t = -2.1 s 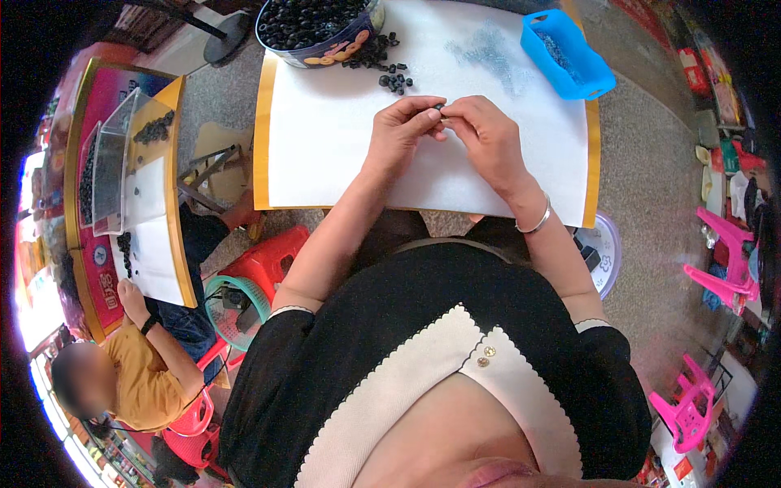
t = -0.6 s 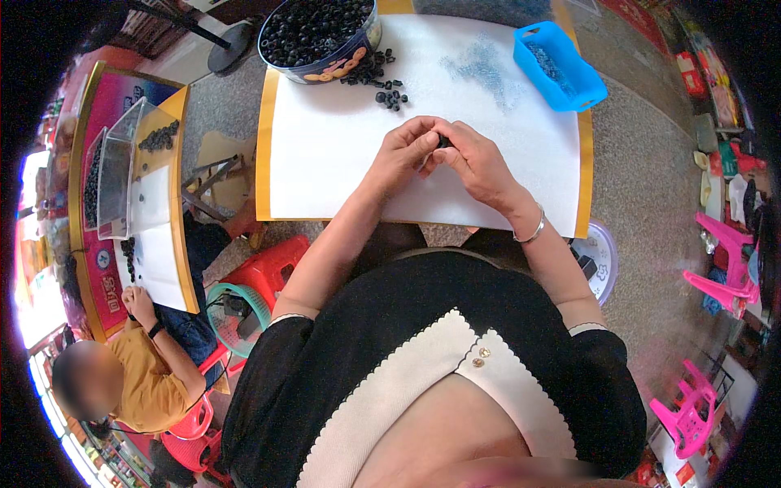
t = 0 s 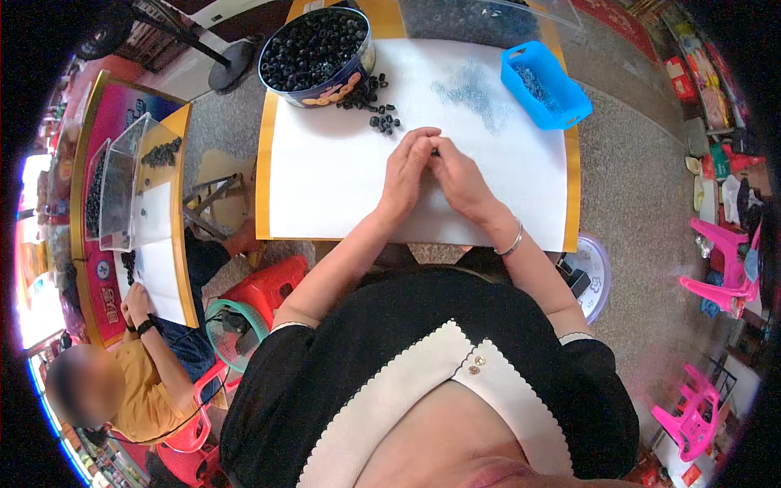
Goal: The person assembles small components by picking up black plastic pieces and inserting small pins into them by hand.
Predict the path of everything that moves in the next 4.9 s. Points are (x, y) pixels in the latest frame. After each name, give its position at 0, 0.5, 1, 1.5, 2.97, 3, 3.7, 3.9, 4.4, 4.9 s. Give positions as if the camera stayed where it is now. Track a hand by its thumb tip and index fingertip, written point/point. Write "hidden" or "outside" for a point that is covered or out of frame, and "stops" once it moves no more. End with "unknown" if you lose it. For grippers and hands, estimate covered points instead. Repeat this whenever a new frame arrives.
black plastic cap: (434, 151) (444, 151) (440, 139) (422, 131) (431, 137) (431, 136) (427, 133) (418, 128) (422, 131) (427, 133)
left hand: (431, 139)/(437, 134) (444, 156)/(446, 155) (433, 135)/(439, 133) (413, 123)/(422, 128) (421, 137)/(429, 129) (422, 137)/(429, 130) (420, 135)/(426, 127) (412, 130)/(418, 121) (414, 132)/(422, 124) (419, 136)/(426, 128)
right hand: (431, 158)/(426, 150) (441, 166)/(438, 141) (439, 150)/(440, 132) (450, 137)/(448, 127) (451, 135)/(451, 127) (445, 134)/(446, 125) (480, 130)/(476, 116) (460, 140)/(463, 129) (456, 132)/(451, 128) (448, 131)/(443, 125)

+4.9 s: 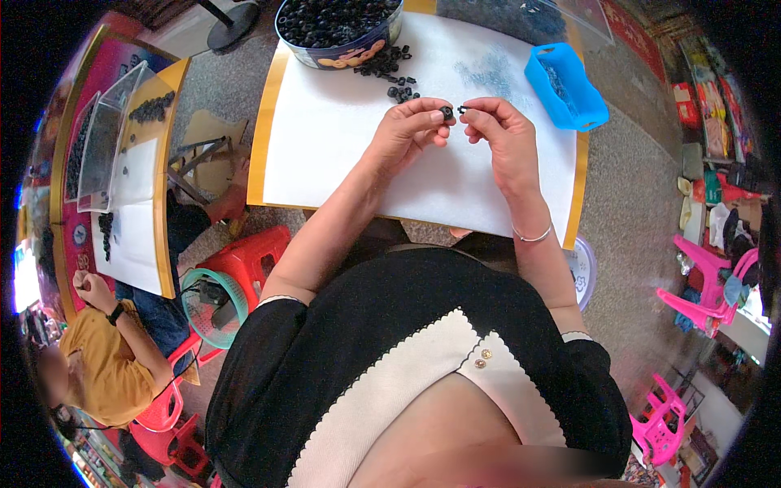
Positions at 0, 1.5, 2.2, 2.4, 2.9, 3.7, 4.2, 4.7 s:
black plastic cap: (447, 112) (458, 127) (460, 134) (460, 132) (463, 131) (464, 123) hidden hidden
left hand: (438, 113)/(446, 107) (454, 128)/(458, 111) (455, 130)/(447, 95) (455, 127)/(451, 101) (457, 123)/(471, 126) (446, 115)/(454, 114) (455, 132)/(464, 130) (461, 147)/(475, 151)
right hand: (472, 113)/(466, 106) (468, 134)/(465, 118) (462, 143)/(453, 126) (461, 144)/(455, 122) (455, 140)/(451, 121) (461, 129)/(461, 115) (450, 154)/(459, 132) (469, 118)/(439, 125)

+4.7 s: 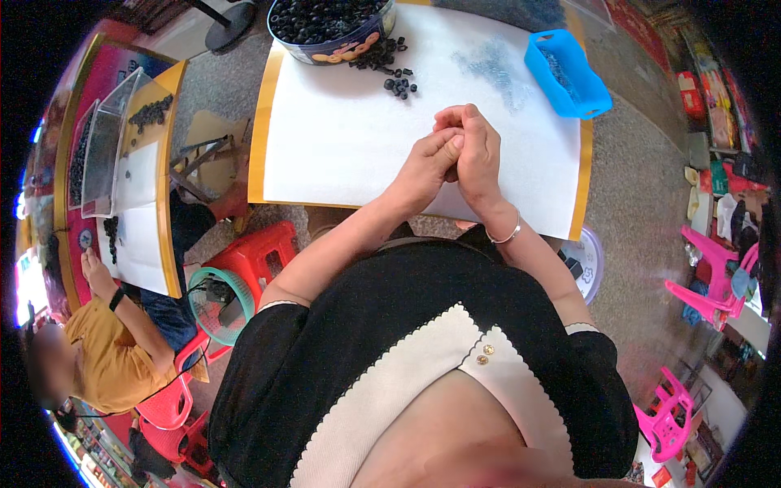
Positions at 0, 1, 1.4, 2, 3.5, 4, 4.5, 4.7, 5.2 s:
left hand: (461, 138)/(475, 141) (416, 112)/(438, 125) (439, 114)/(449, 123) (435, 114)/(444, 122) (420, 117)/(423, 106) (424, 117)/(430, 106) (431, 117)/(440, 107) stops
right hand: (467, 108)/(437, 116) outside (467, 6)/outside (418, 79)/(412, 71) (504, 115)/(505, 109) (511, 102)/(516, 98) (490, 97)/(494, 94) (495, 98)/(499, 93) (497, 102)/(500, 96)

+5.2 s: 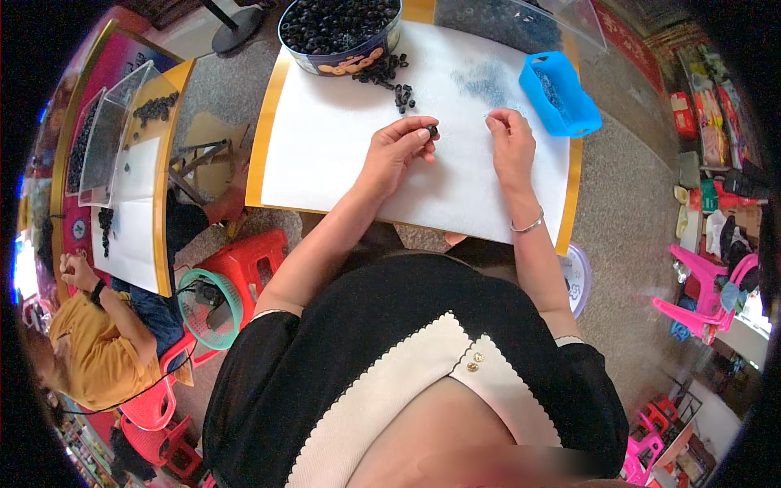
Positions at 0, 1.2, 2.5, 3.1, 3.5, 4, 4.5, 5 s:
right hand: (490, 120)/(494, 114) (517, 137)/(517, 131) (539, 158)/(542, 150) (527, 175)/(536, 162) (544, 173)/(547, 166) (537, 172)/(536, 167) (457, 136)/(459, 131) (440, 134)/(437, 128)

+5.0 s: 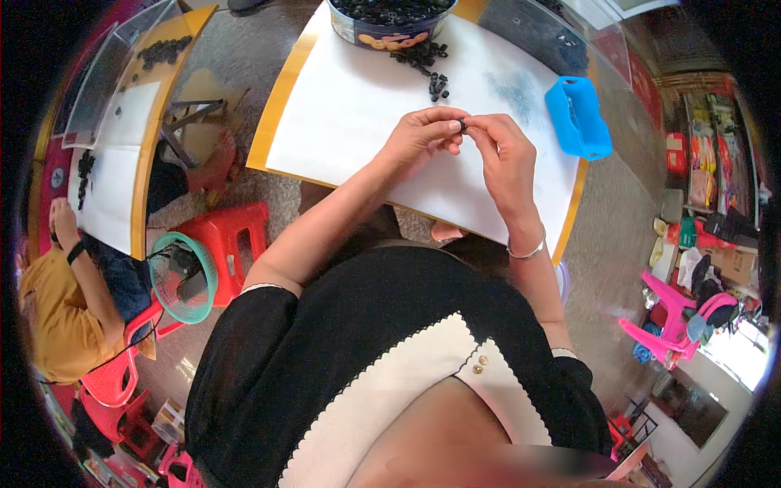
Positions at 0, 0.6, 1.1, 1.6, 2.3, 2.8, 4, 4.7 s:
black plastic cap: (461, 126) (470, 144) (459, 123) (456, 123) (459, 122) (465, 128) (472, 153) (479, 153)
small black plastic insert: hidden hidden (484, 103) (499, 104) (477, 126) hidden hidden hidden
left hand: (456, 124)/(465, 117) (460, 140)/(475, 138) (449, 122)/(463, 117) (448, 121)/(461, 117) (451, 121)/(460, 115) (458, 128)/(465, 121) (471, 152)/(471, 111) (470, 147)/(475, 122)
right hand: (475, 129)/(473, 123) (447, 98)/(451, 86) (490, 109)/(479, 94) (506, 111)/(504, 101) (483, 131)/(482, 125) (476, 137)/(479, 132) (474, 165)/(470, 149) (472, 165)/(474, 141)

